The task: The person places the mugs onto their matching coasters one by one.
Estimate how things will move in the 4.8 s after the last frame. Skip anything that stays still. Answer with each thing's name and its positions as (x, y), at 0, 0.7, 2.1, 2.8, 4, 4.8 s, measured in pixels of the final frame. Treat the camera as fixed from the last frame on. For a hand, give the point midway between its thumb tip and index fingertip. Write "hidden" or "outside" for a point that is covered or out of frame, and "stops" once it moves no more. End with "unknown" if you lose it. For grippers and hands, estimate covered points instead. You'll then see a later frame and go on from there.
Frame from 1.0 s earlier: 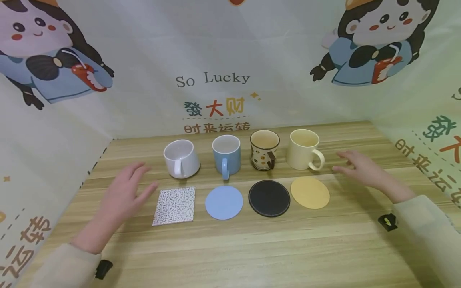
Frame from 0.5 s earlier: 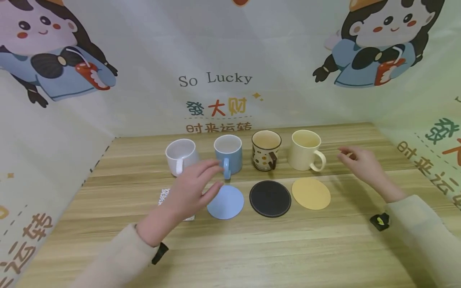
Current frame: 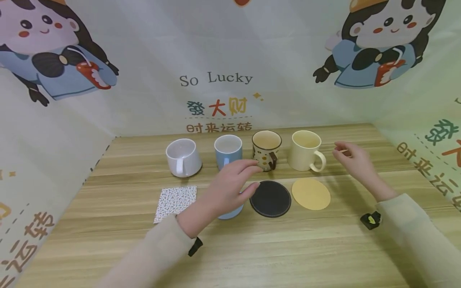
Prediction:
left hand: (252, 174) (275, 180) unknown
right hand: (322, 146) (321, 144) (309, 154) (303, 158) (306, 156) (310, 155)

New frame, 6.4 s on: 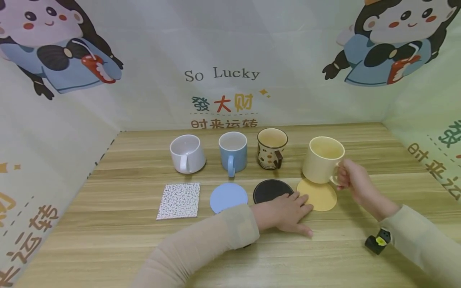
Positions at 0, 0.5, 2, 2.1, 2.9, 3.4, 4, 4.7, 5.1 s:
yellow mug: (323, 160) (323, 165) (324, 177) (324, 178) stops
right hand: (329, 167) (329, 173) (332, 184) (331, 185) (331, 187) (332, 190) (330, 192) (327, 185) (334, 185)

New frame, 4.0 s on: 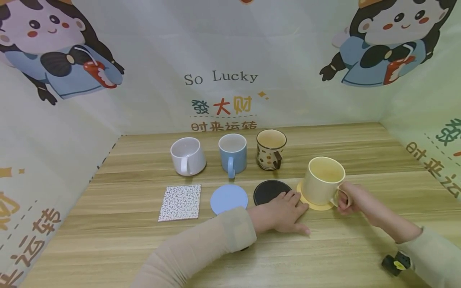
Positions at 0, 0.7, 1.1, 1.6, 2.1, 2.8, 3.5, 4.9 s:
right hand: (329, 191) (326, 185) (333, 184) (332, 166) (315, 147) (283, 143) (272, 151) (264, 158)

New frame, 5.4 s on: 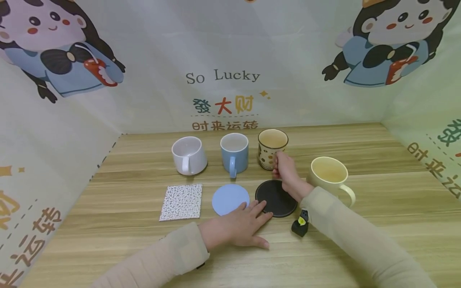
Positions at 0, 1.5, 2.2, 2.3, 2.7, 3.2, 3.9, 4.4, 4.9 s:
beige patterned mug with brown handle: (272, 150) (276, 155) (278, 161) (277, 162) (277, 167) (278, 171) (278, 176) stops
right hand: (267, 159) (274, 163) (278, 167) (278, 167) (279, 171) (281, 175) (282, 179) (282, 181) (280, 184)

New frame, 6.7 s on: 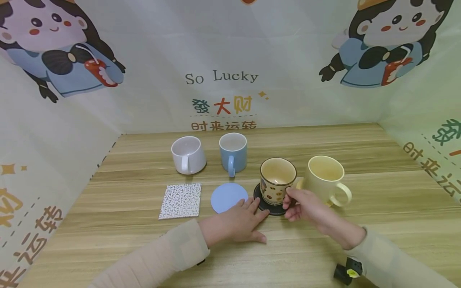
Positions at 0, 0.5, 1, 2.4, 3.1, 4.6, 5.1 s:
blue mug: (233, 152) (233, 152) (233, 152) (233, 151) (233, 152) (230, 159) (227, 162)
right hand: (276, 192) (282, 188) (278, 184) (231, 218) (231, 219) unknown

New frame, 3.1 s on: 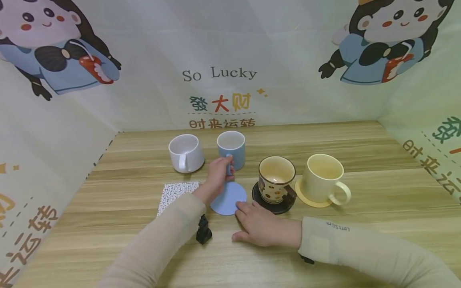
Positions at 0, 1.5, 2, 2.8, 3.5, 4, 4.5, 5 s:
blue mug: (231, 150) (228, 158) (225, 161) (221, 167) (220, 173) (222, 176) (224, 178) (226, 180)
left hand: (228, 158) (219, 161) (214, 164) (209, 171) (208, 178) (208, 181) (211, 184) (213, 186)

